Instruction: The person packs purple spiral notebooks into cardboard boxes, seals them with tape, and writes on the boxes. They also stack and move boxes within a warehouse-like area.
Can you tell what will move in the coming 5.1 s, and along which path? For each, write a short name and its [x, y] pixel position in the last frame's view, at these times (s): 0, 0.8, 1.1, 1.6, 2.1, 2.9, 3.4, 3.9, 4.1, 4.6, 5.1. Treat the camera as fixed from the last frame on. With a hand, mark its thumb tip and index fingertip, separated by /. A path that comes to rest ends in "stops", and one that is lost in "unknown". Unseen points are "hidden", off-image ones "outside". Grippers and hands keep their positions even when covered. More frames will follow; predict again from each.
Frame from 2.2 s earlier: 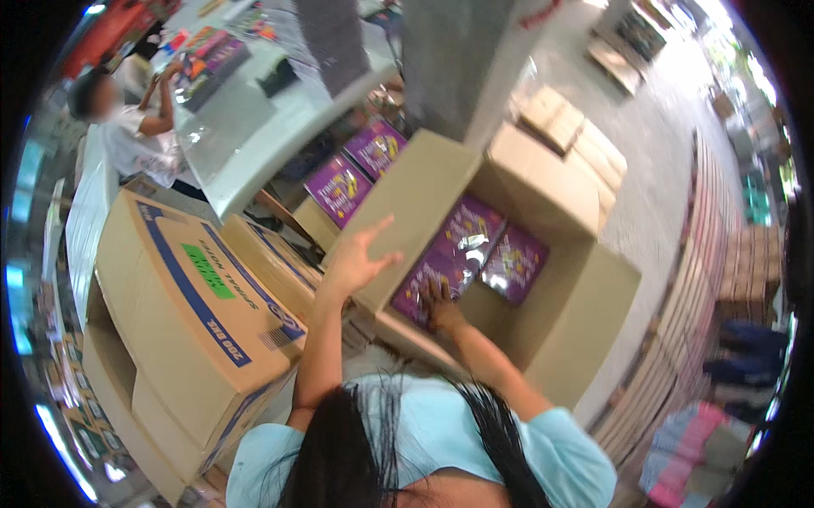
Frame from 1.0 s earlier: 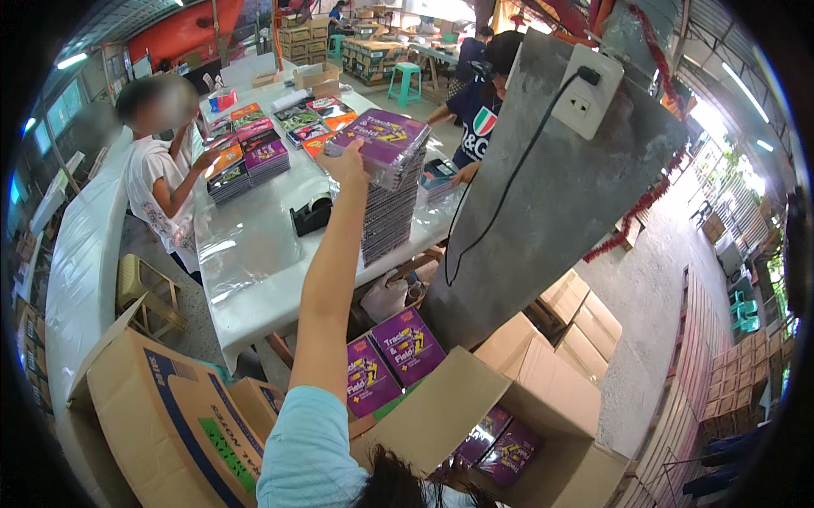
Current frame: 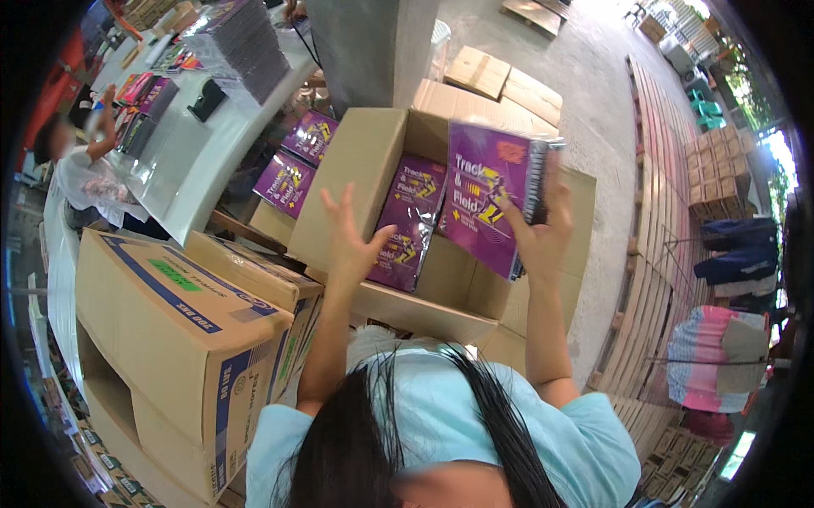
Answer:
wrapped purple notebook pack: [493, 197] [446, 269] stops
wrapped purple notebook pack: hidden hidden [220, 17] [220, 17] [227, 13] [357, 120] [464, 194] [418, 176] stops
wrapped purple notebook pack: hidden hidden hidden hidden [229, 30] [247, 89] [317, 214] [373, 216] [457, 202] [480, 203] [475, 199]
left hand: [390, 228]/[345, 183] [321, 206]/[280, 176] [193, 122]/[185, 139] [181, 52]/[191, 65] [193, 37]/[195, 45] [276, 109]/[254, 92] [303, 254]/[282, 222] [349, 254]/[324, 212] [424, 220]/[424, 189] [419, 204]/[423, 208] [398, 117]/[409, 109]
right hand: [506, 205]/[568, 156] [441, 283]/[438, 248] [439, 288]/[446, 252] [325, 116]/[323, 99] [243, 13]/[243, 30] [394, 151]/[365, 154] [489, 215]/[484, 203] [420, 208]/[446, 178] [476, 209]/[499, 177] [453, 243]/[455, 209] [428, 233]/[456, 194]

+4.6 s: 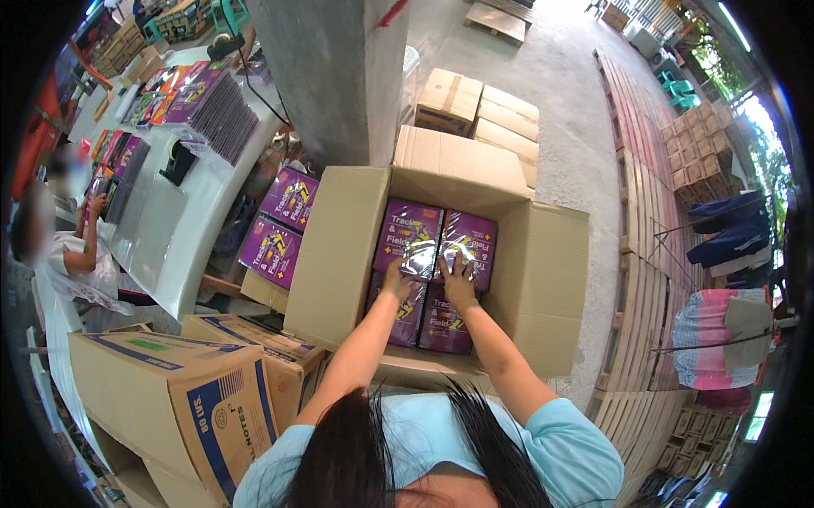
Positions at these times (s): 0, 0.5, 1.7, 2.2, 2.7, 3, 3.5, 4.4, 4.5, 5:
wrapped purple notebook pack: hidden [169, 104] [233, 117] [338, 195] [428, 307] [390, 303] [386, 309] [386, 309] [386, 309] hidden
wrapped purple notebook pack: hidden hidden [244, 139] [283, 195] [302, 339] [313, 341] [451, 299] [451, 306] [451, 306] hidden
left hand: [404, 257]/[409, 259] [371, 191]/[381, 175] [172, 166]/[161, 167] [255, 241]/[200, 185] [278, 394]/[245, 358] [297, 398]/[261, 364] [427, 328]/[407, 297] [211, 178]/[208, 192] [198, 182]/[197, 197] [197, 134]/[181, 152]
right hand: [444, 290]/[441, 256] [417, 284]/[440, 240] [258, 137]/[240, 141] [359, 204]/[324, 205] [458, 300]/[441, 309] [395, 325]/[422, 290] [469, 328]/[476, 287] [444, 318]/[456, 288] [429, 285]/[435, 271] [326, 261]/[317, 218]

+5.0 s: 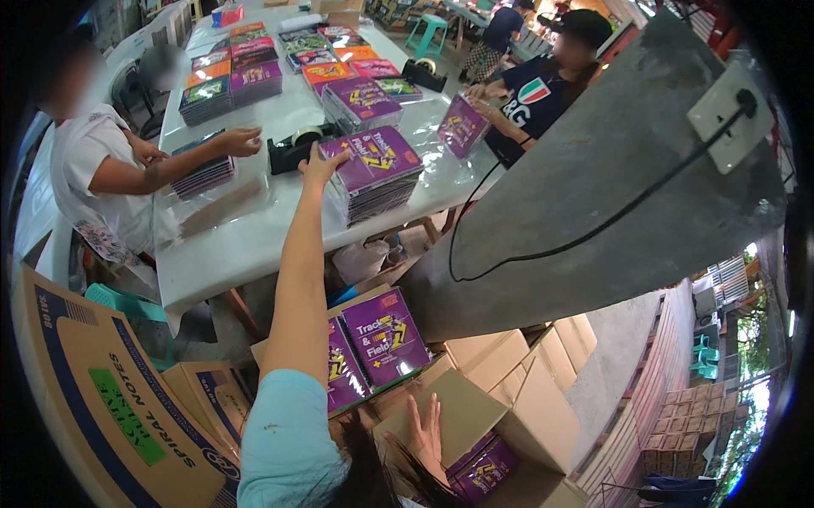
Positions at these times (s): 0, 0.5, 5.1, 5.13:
wrapped purple notebook pack: [371, 159] [328, 169] [462, 442] [462, 442]
left hand: [349, 153]/[314, 146] [337, 206]/[290, 185] unknown
right hand: [385, 433]/[410, 395] [393, 431]/[416, 394] outside outside

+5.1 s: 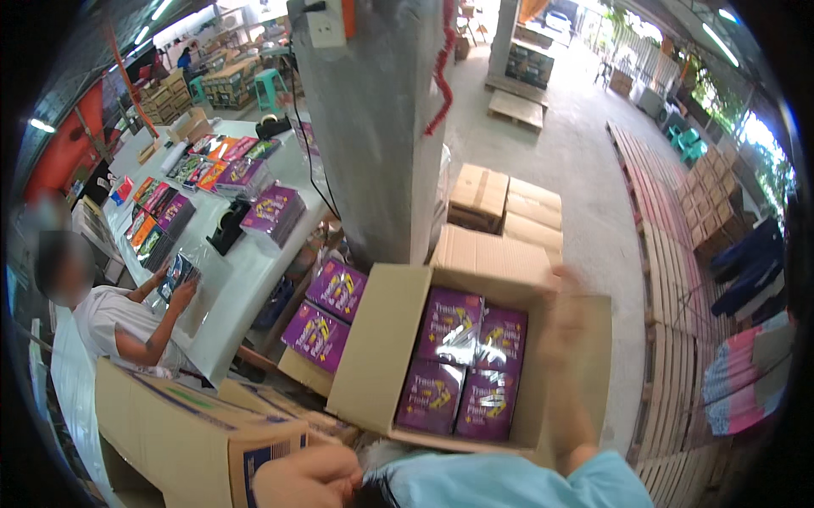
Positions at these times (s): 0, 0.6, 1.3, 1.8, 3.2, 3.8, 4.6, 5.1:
wrapped purple notebook pack: [272, 210] [272, 210] [276, 213] [250, 191] [511, 331] stops
left hand: outside [263, 243]/[267, 250] [266, 226]/[257, 233] [263, 214]/[236, 207] [422, 403]/[402, 374] [398, 366]/[383, 338] [279, 232]/[259, 250] [278, 225]/[256, 234]
right hand: [522, 318]/[541, 289] [432, 338]/[444, 314] [455, 344]/[466, 320] [440, 337]/[453, 313] [493, 365]/[504, 332] [463, 359]/[493, 324] [457, 373]/[470, 320] [467, 372]/[475, 327]

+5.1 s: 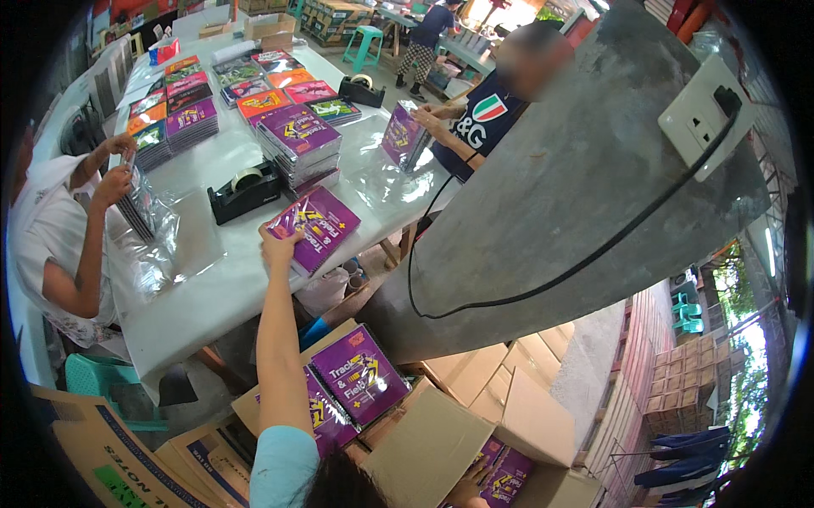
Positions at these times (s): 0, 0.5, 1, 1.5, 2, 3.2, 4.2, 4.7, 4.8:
wrapped purple notebook pack: [312, 229] [349, 355] outside outside outside hidden outside stops
wrapped purple notebook pack: [298, 131] [298, 131] hidden hidden hidden [292, 196] [440, 466] outside outside
left hand: [304, 233]/[269, 224] [317, 362]/[268, 355] outside outside outside [275, 211]/[245, 232] outside outside outside
right hand: [437, 497]/[465, 458] [427, 495]/[465, 451] outside/[502, 502] outside outside/[409, 490] [423, 504]/[449, 466] [426, 496]/[452, 457] outside outside

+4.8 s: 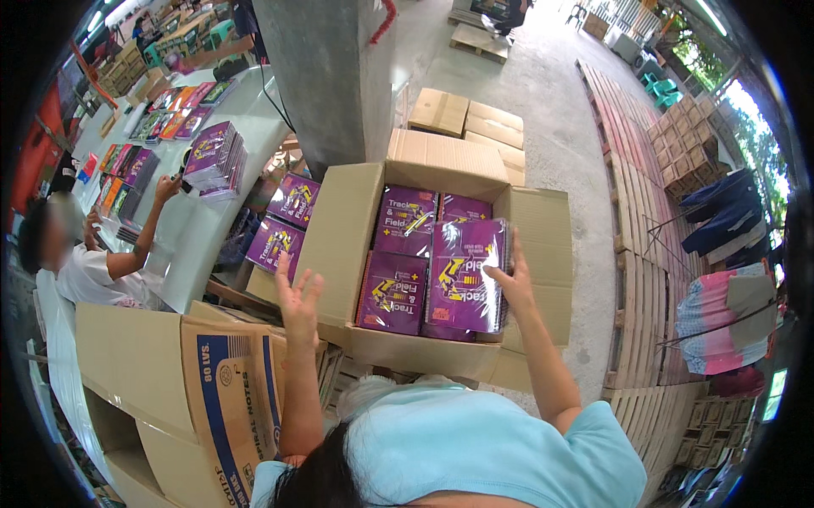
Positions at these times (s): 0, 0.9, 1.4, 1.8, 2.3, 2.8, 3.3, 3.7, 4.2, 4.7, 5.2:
wrapped purple notebook pack: [468, 276] [453, 305] stops
wrapped purple notebook pack: [212, 150] [212, 150] [209, 158] [186, 153] [263, 173] [417, 214] [402, 213] [404, 205] [404, 205] [404, 205] hidden
wrapped purple notebook pack: hidden hidden hidden [214, 160] [214, 160] [214, 160] [214, 160] [214, 165] [211, 167] [213, 141] [426, 211]
left hand: [320, 278]/[285, 253] [238, 204]/[244, 212] [190, 176]/[187, 191] [198, 172]/[176, 185] [260, 217]/[216, 218] [288, 243]/[268, 232] [203, 213]/[202, 230] [200, 180]/[192, 209] [207, 178]/[194, 192] [233, 168]/[190, 175] [364, 258]/[343, 239]
right hand: [483, 270]/[513, 233] [401, 299]/[411, 244] [412, 308]/[416, 253] [405, 305]/[412, 251] [393, 254]/[410, 211] [424, 229]/[455, 193] [411, 263]/[399, 217] [418, 283]/[412, 225] [418, 284]/[422, 230] [409, 277]/[406, 221] [436, 227]/[497, 167]

